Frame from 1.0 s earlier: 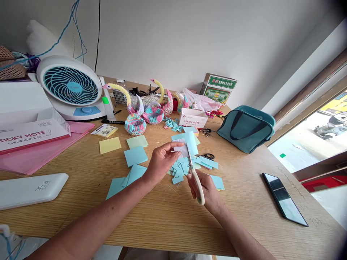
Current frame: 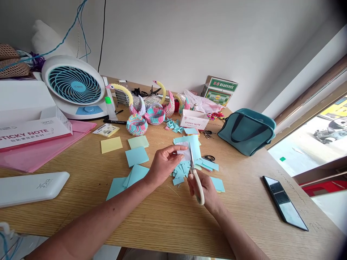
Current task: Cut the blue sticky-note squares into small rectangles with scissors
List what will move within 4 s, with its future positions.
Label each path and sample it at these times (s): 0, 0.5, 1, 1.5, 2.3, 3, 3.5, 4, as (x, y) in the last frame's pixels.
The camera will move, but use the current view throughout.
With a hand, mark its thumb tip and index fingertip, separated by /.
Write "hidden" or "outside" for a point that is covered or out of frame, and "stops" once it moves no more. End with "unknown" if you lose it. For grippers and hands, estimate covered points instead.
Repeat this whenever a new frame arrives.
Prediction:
white-handled scissors: (195, 173) (195, 173) (196, 174) (195, 172) (196, 172) (211, 163) (216, 162) (214, 165)
small white paper template: (184, 152) (186, 154) (186, 154) (187, 155) (188, 155) (191, 162) (194, 173) (192, 171)
small stack of blue sticky notes: (189, 146) (190, 147) (190, 147) (190, 148) (189, 147) (191, 153) (196, 164) (195, 164)
left hand: (185, 156)/(188, 150) (186, 157)/(189, 150) (186, 158)/(189, 150) (188, 160)/(191, 153) (189, 161)/(192, 154) (191, 165)/(195, 159) (191, 175)/(194, 172) (197, 168)/(193, 168)
right hand: (187, 173)/(193, 186) (188, 173)/(193, 186) (188, 173)/(194, 187) (188, 172)/(192, 186) (189, 172)/(193, 187) (198, 164)/(199, 172) (198, 166)/(204, 167) (197, 167)/(203, 169)

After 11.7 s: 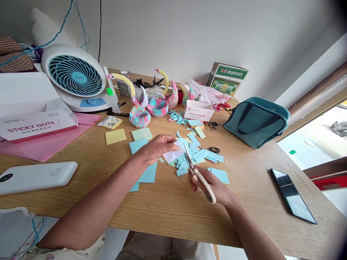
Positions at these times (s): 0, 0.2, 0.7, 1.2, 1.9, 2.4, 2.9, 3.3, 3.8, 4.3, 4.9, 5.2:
white-handled scissors: (195, 171) (201, 165) (218, 157) (216, 157) (200, 171) (198, 169) (197, 169) (196, 169) (195, 170) (196, 170) (215, 160) (217, 159)
small white paper template: (174, 152) (172, 144) (189, 168) (187, 164) (172, 146) (179, 155) (179, 158) (179, 159) (179, 161) (179, 161) (185, 162) (186, 161)
small stack of blue sticky notes: (181, 146) (177, 137) (198, 158) (197, 156) (178, 137) (183, 147) (183, 149) (183, 149) (183, 151) (183, 151) (189, 157) (191, 156)
left hand: (181, 148)/(178, 149) (180, 141)/(178, 141) (200, 162)/(193, 164) (196, 155)/(189, 159) (179, 137)/(173, 140) (186, 148)/(181, 152) (188, 151)/(183, 154) (186, 152)/(179, 155) (188, 153)/(180, 155) (188, 153)/(180, 155) (191, 154)/(186, 159) (193, 154)/(187, 158)
right hand: (190, 176)/(196, 185) (194, 169)/(198, 178) (197, 161)/(205, 161) (197, 162)/(204, 162) (195, 174)/(202, 184) (194, 174)/(201, 184) (192, 174)/(200, 185) (191, 175)/(199, 184) (190, 173)/(199, 183) (189, 174)/(200, 184) (197, 163)/(202, 164) (198, 162)/(203, 163)

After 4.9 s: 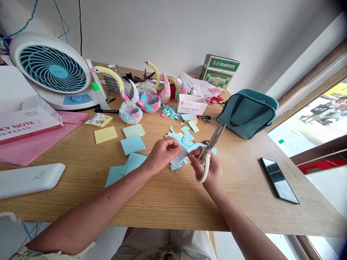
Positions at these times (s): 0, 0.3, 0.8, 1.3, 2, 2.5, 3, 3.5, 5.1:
white-handled scissors: (207, 152) (208, 152) (215, 148) (266, 141) (264, 141) (213, 150) (233, 161) (219, 162) (234, 154)
small white paper template: (179, 156) (180, 155) (187, 156) (227, 137) (226, 138) (194, 167) (181, 181) stops
small stack of blue sticky notes: (181, 150) (181, 150) (182, 152) (213, 166) stops
left hand: (184, 148)/(178, 153) (185, 148)/(179, 152) (188, 148)/(182, 152) (216, 163)/(215, 162) (209, 168)/(212, 152) (181, 158)/(176, 136) (177, 161)/(174, 139) (176, 157)/(173, 138) unknown
right hand: (190, 156)/(195, 157) (190, 155)/(195, 156) (197, 152)/(202, 151) (241, 139)/(246, 142) (240, 140)/(243, 142) (203, 158)/(207, 159) (231, 164)/(241, 168) (217, 165)/(226, 168) (232, 158)/(241, 164)

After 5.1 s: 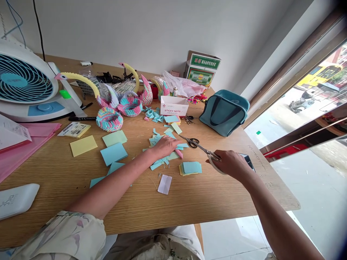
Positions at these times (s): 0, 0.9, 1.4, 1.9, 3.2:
white-handled scissors: (210, 155) (231, 155) (232, 156) (208, 156) (202, 154)
pink and yellow craft knife: hidden (195, 142) (210, 161) hidden hidden
right hand: (209, 159)/(217, 163) (223, 159)/(237, 168) (225, 159)/(235, 167) (212, 161)/(218, 166) (207, 161)/(213, 166)

